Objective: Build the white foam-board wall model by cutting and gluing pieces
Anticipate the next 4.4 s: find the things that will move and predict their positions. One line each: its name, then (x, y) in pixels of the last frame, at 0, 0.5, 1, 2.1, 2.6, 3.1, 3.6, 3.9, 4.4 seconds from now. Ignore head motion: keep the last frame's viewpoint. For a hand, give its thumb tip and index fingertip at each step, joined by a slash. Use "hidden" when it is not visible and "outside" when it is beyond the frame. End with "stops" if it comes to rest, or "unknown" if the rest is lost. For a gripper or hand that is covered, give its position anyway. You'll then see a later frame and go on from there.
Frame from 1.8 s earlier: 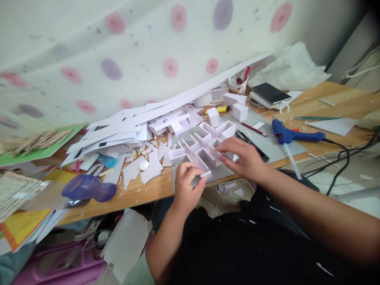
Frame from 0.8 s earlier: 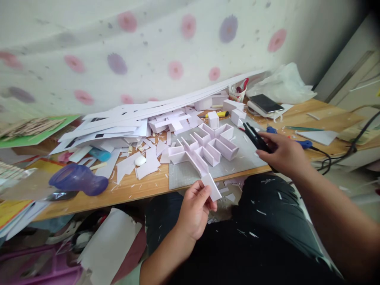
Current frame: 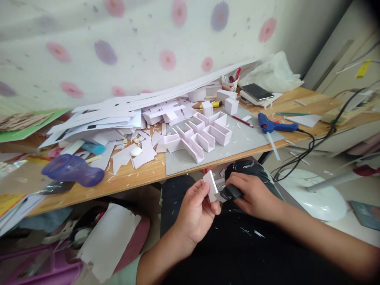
small white foam-board piece: (211, 185) (211, 192) (209, 198) (209, 200) (212, 198) (215, 201) (211, 198) (213, 200) (215, 201)
black utility knife: (232, 192) (230, 197) (224, 192) (224, 185) (227, 195) (225, 189) (228, 197) (227, 195) (226, 193)
left hand: (210, 182)/(210, 191) (212, 190)/(210, 198) (210, 194)/(210, 199) (211, 197)/(211, 203) (213, 192)/(212, 199) (215, 196)/(216, 201) (211, 193)/(212, 199) (213, 195)/(214, 200) (214, 197)/(215, 204)
right hand: (235, 194)/(229, 193) (230, 195)/(227, 197) (225, 191)/(223, 192) (223, 189)/(224, 190) (229, 196)/(228, 197) stops

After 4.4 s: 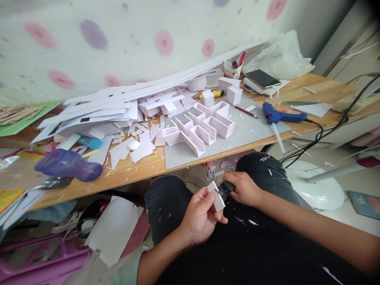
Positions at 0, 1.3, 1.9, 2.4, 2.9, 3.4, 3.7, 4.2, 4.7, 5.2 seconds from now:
small white foam-board piece: (216, 196) (211, 193) (218, 199) (215, 196) (208, 186) (217, 189) (209, 186) (210, 188) stops
black utility knife: (227, 187) (228, 194) (227, 185) (228, 191) (229, 179) (232, 178) (229, 189) (229, 190) (226, 187) (227, 191)
left hand: (215, 192)/(216, 199) (212, 189)/(212, 192) (217, 194)/(218, 199) (216, 193)/(218, 197) (210, 186)/(208, 187) (214, 193)/(214, 192) (213, 194)/(201, 186) (216, 198)/(200, 191) (218, 201)/(201, 194) (216, 201)/(199, 195)
right hand: (230, 188)/(227, 188) (225, 192)/(227, 195) (228, 187)/(226, 189) (227, 189)/(227, 191) (217, 185)/(220, 187) (219, 187)/(218, 184) (227, 190)/(226, 192) (230, 191)/(229, 192) (228, 187)/(226, 188) (228, 192)/(227, 193)

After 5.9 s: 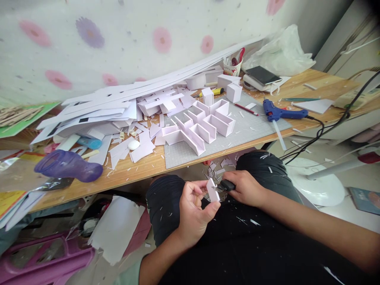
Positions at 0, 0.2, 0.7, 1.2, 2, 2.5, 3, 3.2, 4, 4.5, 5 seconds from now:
small white foam-board piece: (213, 191) (213, 192) (212, 190) (213, 191) (214, 192) (214, 193) (206, 183) (207, 180) (202, 143) (200, 144) (218, 161)
black utility knife: (227, 185) (226, 184) (227, 188) (228, 187) (227, 183) (225, 178) (225, 171) (225, 170) (238, 162) (238, 162) (246, 157)
left hand: (218, 202)/(201, 196) (219, 204)/(202, 197) (217, 201)/(200, 196) (218, 202)/(200, 196) (219, 203)/(201, 197) (216, 204)/(201, 196) (195, 176)/(205, 182) (202, 177)/(199, 182) (195, 140)/(194, 145) (196, 143)/(194, 148) (210, 155)/(208, 162)
right hand: (228, 188)/(227, 188) (229, 187)/(227, 187) (228, 190)/(228, 191) (229, 188)/(229, 189) (229, 186)/(228, 187) (222, 182)/(225, 185) (212, 184)/(217, 185) (212, 180)/(217, 181) (229, 170)/(228, 171) (229, 171)/(229, 172) (233, 167)/(226, 164)

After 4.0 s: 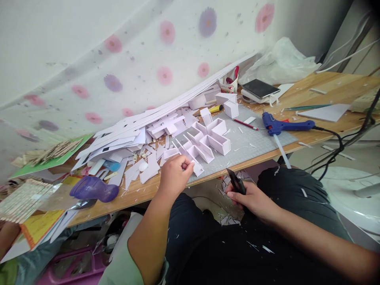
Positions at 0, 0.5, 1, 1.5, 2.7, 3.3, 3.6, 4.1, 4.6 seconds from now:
small white foam-board piece: (197, 166) (196, 166) (210, 187) (212, 199) (212, 202) (211, 211) (206, 207) (203, 207) (202, 207)
black utility knife: (237, 184) (236, 184) (239, 181) (234, 189) (233, 191) (231, 198) (231, 210) (228, 209) (227, 207)
left hand: (190, 164)/(189, 169) (193, 165)/(191, 171) (201, 181)/(200, 187) (195, 195)/(192, 200) (195, 201)/(193, 204) (205, 221)/(208, 206) (209, 221)/(205, 195) (208, 222)/(201, 196) (207, 220)/(200, 197)
right hand: (226, 193)/(228, 194) (225, 195)/(228, 195) (224, 193)/(221, 188) (218, 200)/(224, 203) (218, 202)/(224, 205) (215, 206)/(215, 202) (228, 212)/(223, 210) (226, 208)/(225, 209) (226, 205)/(225, 207)

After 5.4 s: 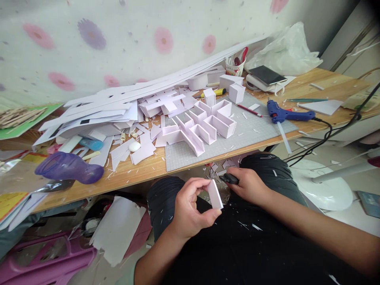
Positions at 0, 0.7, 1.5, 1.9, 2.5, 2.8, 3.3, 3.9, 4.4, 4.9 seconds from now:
small white foam-board piece: (215, 195) (213, 194) (211, 195) (211, 195) (215, 200) (211, 196) (217, 193) (214, 193) (217, 190) (193, 148)
black utility knife: (229, 179) (230, 190) (228, 188) (226, 186) (224, 180) (225, 181) (229, 176) (230, 183) (233, 179) (235, 170)
left hand: (221, 211)/(212, 183) (219, 208)/(211, 181) (217, 209)/(209, 184) (217, 210)/(208, 185) (220, 216)/(211, 188) (216, 211)/(209, 186) (218, 207)/(210, 177) (225, 209)/(213, 177) (223, 203)/(211, 173) (186, 149)/(187, 150)
right hand: (230, 183)/(229, 184) (227, 188)/(227, 191) (226, 186)/(226, 189) (227, 186)/(225, 187) (226, 182)/(226, 183) (223, 184)/(225, 186) (217, 187)/(221, 188) (218, 194)/(221, 198) (219, 192)/(223, 193) (224, 175)/(221, 177)

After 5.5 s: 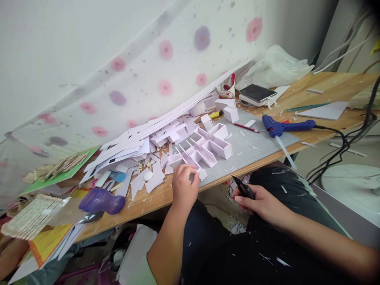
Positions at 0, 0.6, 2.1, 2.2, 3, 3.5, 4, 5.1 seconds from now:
small white foam-board piece: (201, 173) (205, 182) (192, 166) (192, 166) (192, 168) (217, 202) (204, 215) (209, 217)
black utility knife: (245, 190) (246, 189) (241, 188) (241, 189) (240, 188) (236, 198) (232, 211) (236, 222)
left hand: (195, 172)/(198, 175) (198, 181)/(198, 185) (185, 164)/(186, 167) (185, 164)/(186, 167) (186, 167)/(186, 170) (212, 209)/(214, 193) (203, 215)/(204, 214) (212, 221)/(213, 222)
right hand: (232, 197)/(235, 201) (233, 197)/(231, 196) (229, 195)/(230, 196) (228, 195)/(229, 196) (229, 195)/(229, 195) (221, 206)/(227, 211) (217, 221)/(227, 225) (231, 216)/(237, 222)

